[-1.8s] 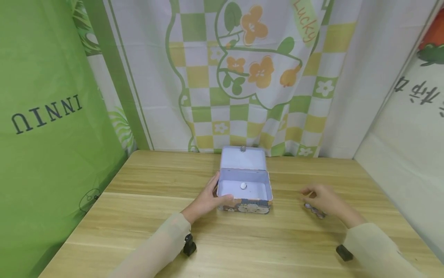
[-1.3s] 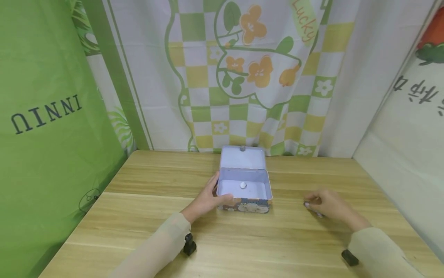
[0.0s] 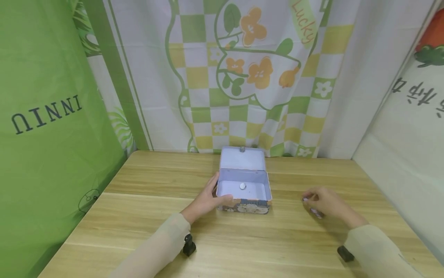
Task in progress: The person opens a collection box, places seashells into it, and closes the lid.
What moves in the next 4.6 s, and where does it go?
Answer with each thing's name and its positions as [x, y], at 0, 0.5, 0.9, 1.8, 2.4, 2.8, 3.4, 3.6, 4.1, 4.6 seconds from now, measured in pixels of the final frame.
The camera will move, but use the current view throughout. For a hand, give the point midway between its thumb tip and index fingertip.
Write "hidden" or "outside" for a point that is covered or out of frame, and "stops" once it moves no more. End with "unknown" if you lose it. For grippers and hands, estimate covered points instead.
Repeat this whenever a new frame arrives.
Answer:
small white seashell: [305, 200] [297, 191] [289, 184] [254, 180] [235, 181] [233, 180] [229, 192] stops
right hand: [305, 199] [297, 190] [288, 184] [255, 179] [236, 180] [234, 180] [235, 180] [236, 181] [241, 181] [256, 180]

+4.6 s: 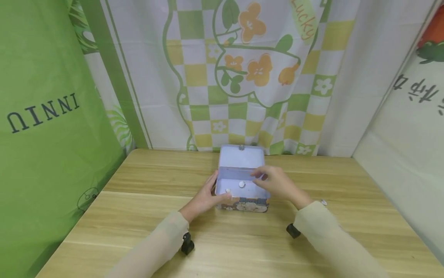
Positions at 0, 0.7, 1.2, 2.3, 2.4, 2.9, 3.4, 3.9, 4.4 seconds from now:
dark-rimmed gray seashell: [313, 208] [313, 208] [313, 208] [312, 208] [312, 208] [311, 206] [303, 196] [291, 187] [273, 181]
right hand: [256, 178] [284, 182] [299, 192] [312, 207] [312, 207] [309, 205] [301, 195] [290, 187] [273, 181]

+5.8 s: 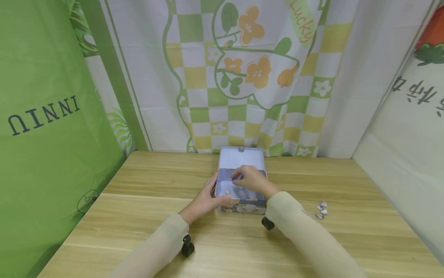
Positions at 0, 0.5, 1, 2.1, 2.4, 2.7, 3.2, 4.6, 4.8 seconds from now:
dark-rimmed gray seashell: [233, 180] [237, 191] stops
gray and white seashell: [319, 215] [319, 215] [319, 215] [319, 215] [319, 215] [319, 215] [319, 214] [312, 206] [308, 203]
right hand: [235, 180] [234, 180] [240, 181] [272, 185] [287, 190] [302, 198] [315, 211] [310, 206] [307, 202]

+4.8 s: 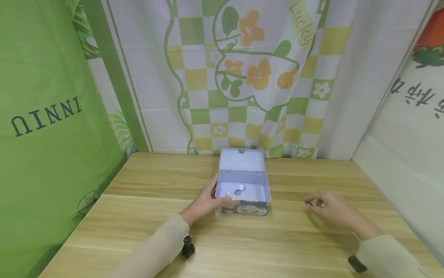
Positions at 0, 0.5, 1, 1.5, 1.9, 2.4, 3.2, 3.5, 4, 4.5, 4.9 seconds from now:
gray and white seashell: [308, 204] [293, 195] [273, 187] [252, 183] [240, 181] [233, 181] [230, 185] stops
right hand: [307, 203] [293, 195] [273, 188] [252, 184] [240, 182] [234, 181] [234, 183] [238, 183] [254, 179] [278, 182] [296, 189]

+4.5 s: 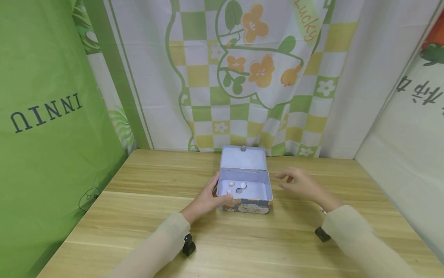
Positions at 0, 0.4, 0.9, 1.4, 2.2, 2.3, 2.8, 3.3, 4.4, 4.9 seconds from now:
small pale seashell: [322, 208] [322, 208] [322, 208] [322, 207] [322, 206] [321, 206] [316, 199] [308, 192] [272, 181] [262, 178]
right hand: [280, 181] [298, 189] [316, 203] [319, 207] [320, 206] [320, 205] [315, 197] [307, 191] [273, 182] [263, 178]

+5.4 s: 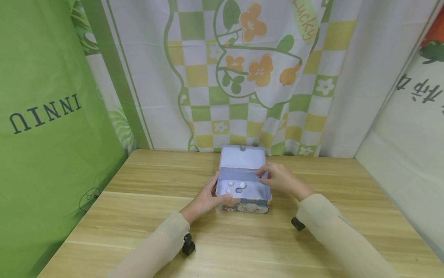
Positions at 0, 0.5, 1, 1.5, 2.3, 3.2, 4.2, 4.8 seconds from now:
small pale seashell: [259, 177] [249, 191] stops
round white seashell: [326, 212] [326, 212] [326, 212] [326, 212] [326, 212] [326, 211] [322, 204] [310, 192]
right hand: [261, 177] [260, 178] [262, 179] [273, 182] [313, 198] [323, 211] [319, 204] [309, 192]

